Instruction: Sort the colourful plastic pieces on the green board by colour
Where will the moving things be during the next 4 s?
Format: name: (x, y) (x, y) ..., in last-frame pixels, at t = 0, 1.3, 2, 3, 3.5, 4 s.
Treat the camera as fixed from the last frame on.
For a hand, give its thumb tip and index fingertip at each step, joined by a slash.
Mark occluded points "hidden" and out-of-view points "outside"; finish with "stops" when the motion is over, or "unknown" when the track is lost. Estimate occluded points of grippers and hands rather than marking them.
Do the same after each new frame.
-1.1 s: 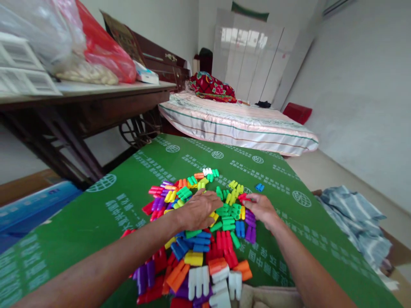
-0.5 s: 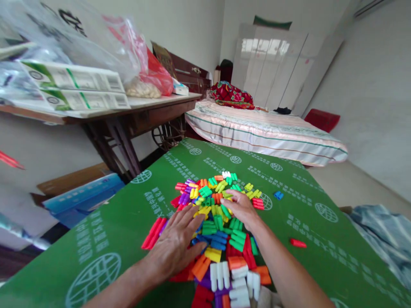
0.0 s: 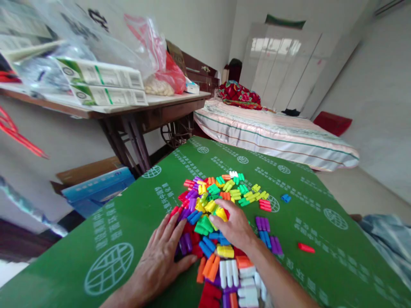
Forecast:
pile of colourful plastic pieces: (222, 229) (221, 219) (219, 202) (216, 205) stops
left hand: (190, 255)/(185, 220) outside (224, 253)/(231, 230) (206, 163)/(206, 158) (221, 156)/(220, 154) unknown
right hand: (212, 218)/(213, 202) (242, 232)/(236, 215) (259, 287)/(249, 246) (252, 218)/(251, 210) unknown

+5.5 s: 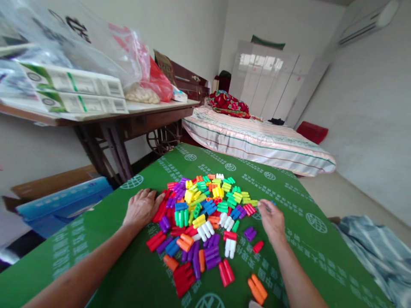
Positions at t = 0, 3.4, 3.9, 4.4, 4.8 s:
blue plastic piece: (270, 206) (249, 219) stops
orange double-tube piece: (258, 289) (258, 289) (258, 292) (247, 274) (245, 271)

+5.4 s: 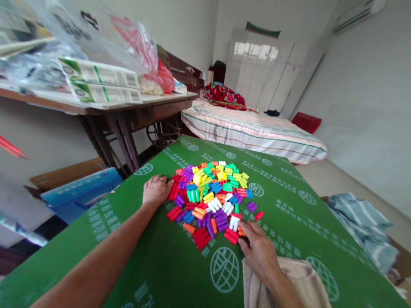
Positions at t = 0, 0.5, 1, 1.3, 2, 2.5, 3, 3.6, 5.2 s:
purple plastic piece: (222, 220) (222, 220) (222, 220) (222, 220) (221, 222) (229, 221) (262, 213) (309, 221) (292, 209)
right hand: (245, 240)/(238, 224) (246, 239)/(240, 228) (239, 236)/(237, 225) (231, 232)/(231, 222) (218, 227)/(227, 218) (228, 225)/(230, 213) (262, 216)/(261, 213) (312, 228)/(311, 217) (296, 209)/(300, 202)

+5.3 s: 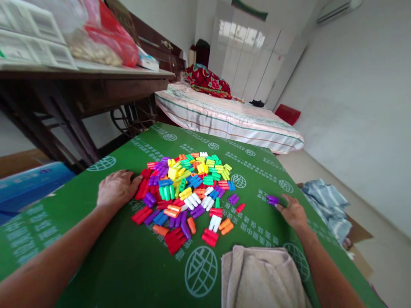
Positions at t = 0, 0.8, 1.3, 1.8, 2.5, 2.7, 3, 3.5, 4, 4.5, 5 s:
purple plastic piece: (273, 200) (289, 204) (293, 211) (294, 210) (292, 204) stops
purple plastic piece: (197, 211) (197, 211) (197, 211) (197, 211) (197, 211) (197, 211) (197, 211) (197, 212) (196, 213) (250, 196) (262, 202)
right hand: (277, 203)/(280, 195) (286, 204)/(287, 201) (291, 205)/(296, 204) (294, 217)/(289, 208) (293, 198)/(297, 200) (292, 197)/(294, 199) (254, 205)/(251, 202) (201, 220)/(197, 221) (196, 223)/(195, 225) (253, 194)/(253, 196) (275, 207)/(272, 202)

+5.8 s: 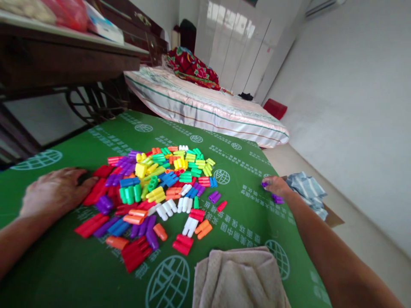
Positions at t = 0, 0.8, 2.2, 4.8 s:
purple plastic piece: (265, 185) (270, 191) (272, 195) (272, 195)
left hand: (97, 179)/(86, 175) (98, 178)/(85, 173) (86, 180)/(84, 181) (179, 201)/(184, 198)
right hand: (263, 186)/(262, 184) (267, 183)/(265, 182) (203, 204)/(196, 200) unknown

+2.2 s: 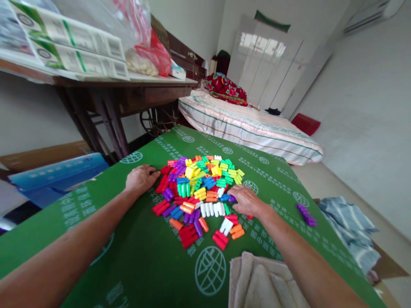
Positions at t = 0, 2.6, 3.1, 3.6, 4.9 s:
purple plastic piece: hidden hidden hidden (312, 230) (319, 241)
left hand: (159, 172)/(156, 172) (221, 197)/(223, 196) (202, 208)/(204, 199) (178, 220)/(181, 207) (158, 256)/(161, 251)

